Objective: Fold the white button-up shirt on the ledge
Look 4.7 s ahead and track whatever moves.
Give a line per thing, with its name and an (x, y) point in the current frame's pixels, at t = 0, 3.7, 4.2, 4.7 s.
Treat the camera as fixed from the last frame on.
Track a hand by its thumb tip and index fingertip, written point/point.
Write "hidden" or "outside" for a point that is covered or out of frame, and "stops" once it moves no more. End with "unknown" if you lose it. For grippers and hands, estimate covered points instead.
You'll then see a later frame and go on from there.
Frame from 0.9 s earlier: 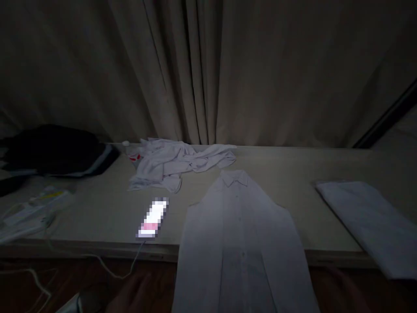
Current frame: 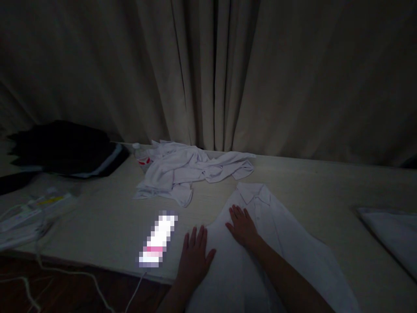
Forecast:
white button-up shirt: (267, 265) (267, 265) outside (265, 283)

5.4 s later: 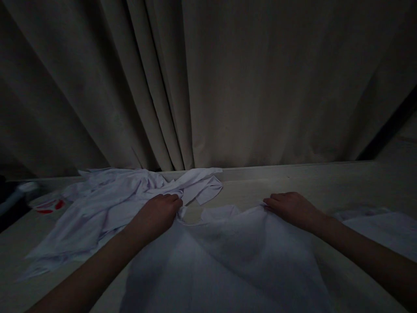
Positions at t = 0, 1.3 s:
white button-up shirt: (225, 265) (225, 250)
left hand: (173, 211)/(179, 213) (192, 205)/(190, 210)
right hand: (268, 209)/(266, 207) (249, 197)/(251, 200)

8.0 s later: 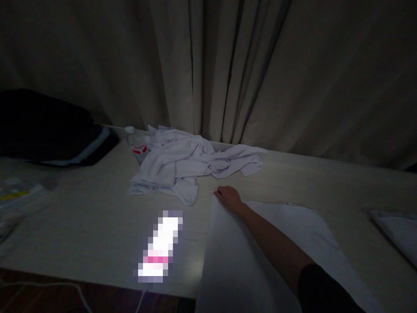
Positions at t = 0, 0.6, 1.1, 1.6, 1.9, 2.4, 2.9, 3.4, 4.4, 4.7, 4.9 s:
white button-up shirt: (277, 259) (277, 261) (269, 247) (270, 235) (272, 233) (269, 234) (267, 235) (292, 250) (290, 240) (290, 245) (288, 249)
right hand: (215, 192)/(218, 194) (221, 193)/(224, 192) (316, 209)/(313, 207) (302, 206)/(296, 205) (303, 201)/(300, 205) (297, 204)/(295, 205) (294, 200)/(296, 206) (399, 301)/(381, 296) outside outside outside

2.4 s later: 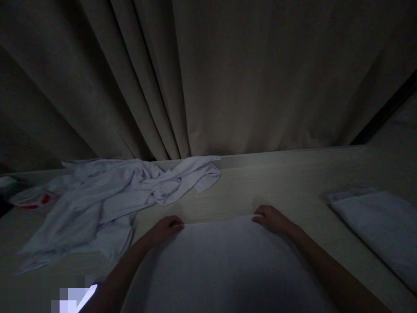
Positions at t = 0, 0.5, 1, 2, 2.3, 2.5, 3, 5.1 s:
white button-up shirt: (225, 268) (223, 269) (244, 290) (241, 275) (241, 284) (240, 289) (235, 291) (236, 298)
left hand: (183, 225)/(181, 229) (183, 224)/(177, 230) (222, 223)/(220, 220) (321, 280)/(318, 277) (324, 275)/(318, 276) (326, 276)/(320, 276) (296, 239)/(281, 221) outside
right hand: (253, 217)/(254, 216) (252, 211)/(255, 216) outside outside outside outside outside outside

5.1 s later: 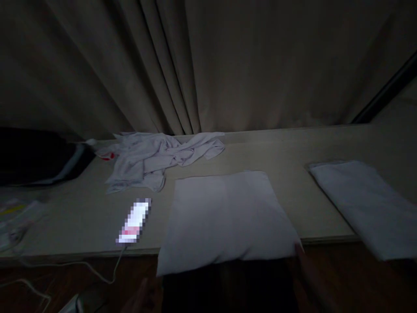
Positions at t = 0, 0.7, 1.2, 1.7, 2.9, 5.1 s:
white button-up shirt: (227, 217) (225, 218) (225, 219) (225, 221) (220, 212) (220, 212)
left hand: (147, 270)/(152, 280) (159, 259)/(161, 261) (162, 253)/(164, 257) (162, 249)/(162, 249) (193, 214)/(189, 202) unknown
right hand: (295, 242)/(288, 253) (295, 246)/(292, 256) (294, 237)/(291, 244) (292, 221)/(292, 227) (260, 201)/(264, 194) (270, 269)/(280, 251)

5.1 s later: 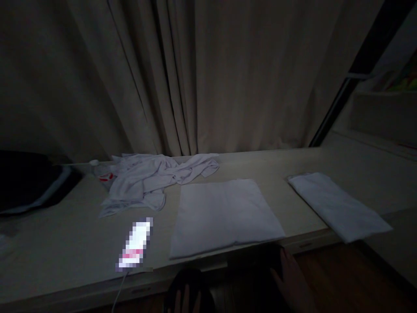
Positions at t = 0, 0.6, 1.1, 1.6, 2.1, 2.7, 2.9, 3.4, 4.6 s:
right hand: (275, 269)/(281, 251) (275, 267)/(276, 252) (279, 251)/(278, 243) (273, 215)/(273, 221) (261, 206)/(261, 201) (217, 200)/(219, 191) (225, 192)/(228, 184) (239, 185)/(242, 179) (240, 178)/(240, 179)

